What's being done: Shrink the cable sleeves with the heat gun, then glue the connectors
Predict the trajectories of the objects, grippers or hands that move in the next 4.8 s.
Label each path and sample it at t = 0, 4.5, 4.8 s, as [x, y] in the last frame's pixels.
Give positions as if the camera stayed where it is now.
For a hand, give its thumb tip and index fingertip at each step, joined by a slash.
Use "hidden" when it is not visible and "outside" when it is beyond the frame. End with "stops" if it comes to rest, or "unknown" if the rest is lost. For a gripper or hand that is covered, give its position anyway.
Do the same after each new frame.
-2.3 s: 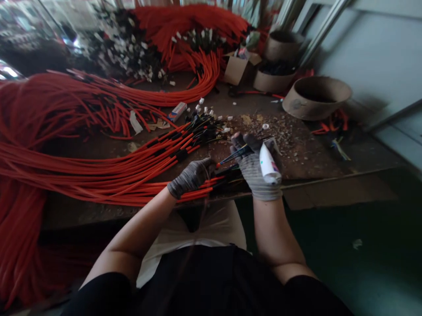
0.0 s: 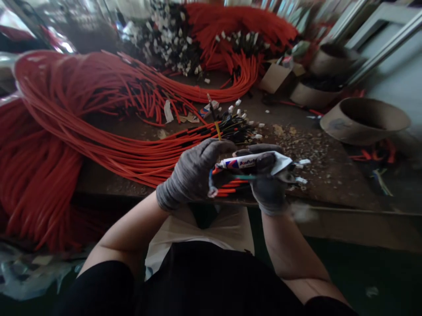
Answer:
white glue tube: [252, 162] hidden [274, 173]
orange sleeved cable with connectors: hidden [239, 146] [224, 170]
left hand: [235, 168]/[231, 150] [261, 150]/[255, 145] [214, 152]/[228, 152]

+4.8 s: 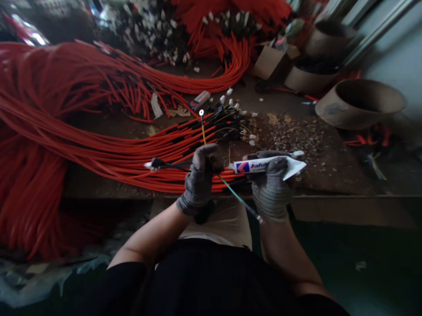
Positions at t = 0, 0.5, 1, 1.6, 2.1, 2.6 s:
white glue tube: [265, 166] [242, 167] [239, 158] [252, 166] [234, 187] hidden
orange sleeved cable with connectors: [212, 167] [205, 175] [205, 171] [209, 183] [213, 185] hidden
left hand: [199, 147]/[216, 146] [201, 169]/[219, 144] [213, 127]/[210, 133] [223, 188]/[229, 178] [246, 244]/[254, 236] [220, 160]/[225, 149]
right hand: [277, 152]/[261, 157] [252, 156]/[238, 160] [243, 149]/[234, 147] [255, 152]/[244, 160] [230, 185]/[227, 183] unknown

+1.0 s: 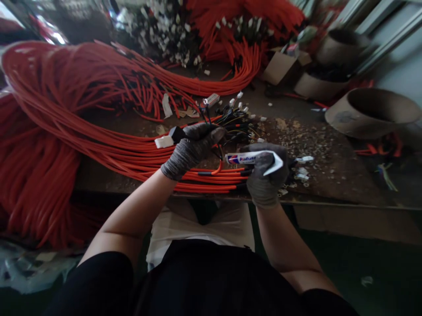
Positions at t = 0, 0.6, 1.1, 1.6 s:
white glue tube: [252, 159] [264, 168] [246, 188] hidden
orange sleeved cable with connectors: [216, 170] [221, 182] [222, 185] hidden
left hand: [228, 128]/[223, 134] [235, 187]/[241, 179] [254, 245]/[262, 238] [231, 161]/[237, 150]
right hand: [257, 150]/[246, 148] [268, 154]/[255, 162] [243, 185]/[238, 184] unknown

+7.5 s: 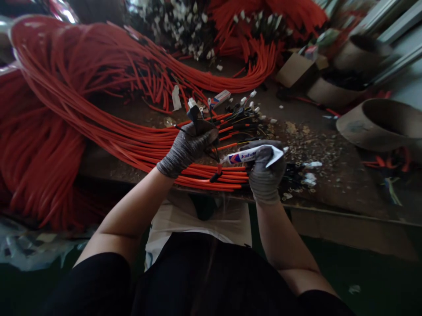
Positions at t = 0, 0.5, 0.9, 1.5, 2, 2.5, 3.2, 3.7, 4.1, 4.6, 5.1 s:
white glue tube: [254, 154] [254, 183] [249, 186] [316, 182] [360, 201] [299, 169] [308, 167] [280, 176] [294, 181] [288, 169] [255, 170]
orange sleeved cable with connectors: [218, 171] [227, 192] [227, 196] [236, 169] hidden hidden hidden hidden hidden hidden hidden
orange sleeved cable with connectors: [224, 147] [224, 147] [224, 147] [224, 147] [229, 145] [248, 156] [248, 177] [251, 174] [258, 152] [249, 141] [220, 169]
left hand: [224, 130]/[214, 133] [264, 249]/[268, 244] [260, 247]/[262, 241] [218, 177]/[219, 170] [225, 158]/[225, 148] [240, 160]/[239, 157] [254, 174]/[246, 177] [256, 179]/[249, 177] [263, 161]/[262, 156] [261, 148]/[252, 136] [200, 141]/[233, 144]
right hand: [258, 148]/[246, 150] [261, 175]/[249, 178] [247, 183]/[239, 184] [331, 164]/[306, 149] [365, 184]/[340, 172] [317, 144]/[271, 141] [351, 154]/[308, 136] [303, 159]/[280, 155] [300, 157]/[278, 154] [303, 156]/[275, 159] [265, 159]/[252, 163]

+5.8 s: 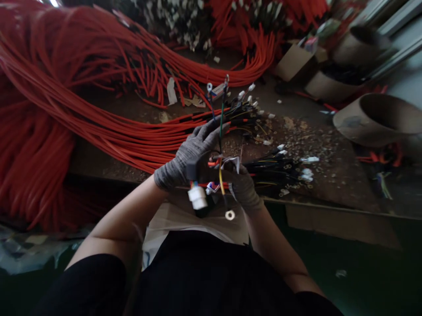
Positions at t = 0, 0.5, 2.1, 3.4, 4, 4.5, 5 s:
white glue tube: [259, 159] [262, 151] hidden [266, 164] [307, 181] [298, 164] [256, 164]
orange sleeved cable with connectors: [214, 162] [215, 163] [223, 163] hidden hidden hidden hidden
orange sleeved cable with connectors: hidden hidden hidden [227, 131] [240, 151] [244, 135] [216, 144]
left hand: [231, 153]/[228, 135] [236, 104]/[224, 109] [202, 164]/[204, 151] [227, 137]/[222, 140] [248, 155]/[242, 154] [254, 138]/[252, 135] [256, 113]/[252, 112]

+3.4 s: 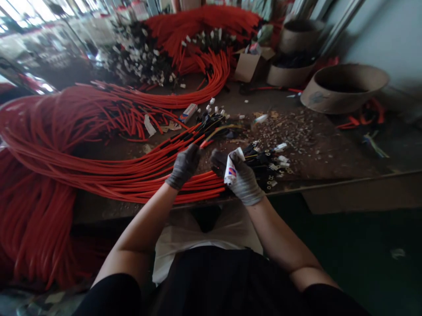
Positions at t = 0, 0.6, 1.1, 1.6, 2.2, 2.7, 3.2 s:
white glue tube: [231, 167] [267, 172] [249, 161] [224, 170] [210, 165] [209, 171] hidden
orange sleeved cable with connectors: [200, 146] [205, 163] [203, 149] [175, 165] [180, 186] [175, 183] [165, 172]
left hand: [200, 151]/[199, 154] [212, 164]/[211, 164] [213, 148]/[212, 146] [193, 134]/[195, 132] [148, 173]/[187, 156] [154, 176]/[175, 151] [160, 136]/[160, 134]
right hand: [236, 149]/[223, 153] [270, 153]/[254, 149] [258, 141]/[240, 138] [231, 156]/[223, 162] [208, 154]/[209, 164] [210, 161]/[206, 161] unknown

